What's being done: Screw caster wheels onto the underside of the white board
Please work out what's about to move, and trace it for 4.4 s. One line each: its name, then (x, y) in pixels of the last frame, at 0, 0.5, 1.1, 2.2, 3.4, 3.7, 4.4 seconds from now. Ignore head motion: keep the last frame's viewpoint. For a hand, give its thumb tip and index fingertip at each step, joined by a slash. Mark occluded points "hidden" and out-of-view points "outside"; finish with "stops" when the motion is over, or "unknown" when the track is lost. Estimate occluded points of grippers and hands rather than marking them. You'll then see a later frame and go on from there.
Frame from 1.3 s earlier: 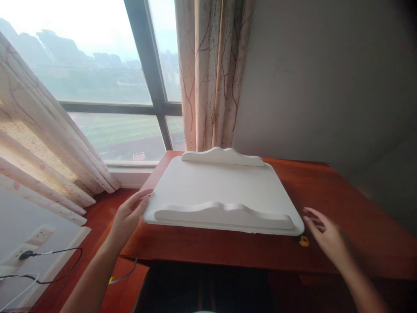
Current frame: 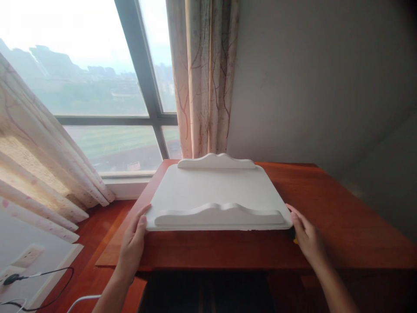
white board with wavy rails: (217, 195) (217, 194) (217, 194) (218, 195) (231, 189) (241, 177) (269, 170)
yellow and black screwdriver: hidden (295, 236) (295, 233) (235, 185) (242, 186) (244, 177) (268, 170)
right hand: (294, 216)/(287, 207) (289, 237)/(291, 223) (288, 234)/(292, 221) (242, 192)/(236, 183) (269, 227)/(273, 206) (280, 204)/(279, 185) (305, 194)/(307, 177)

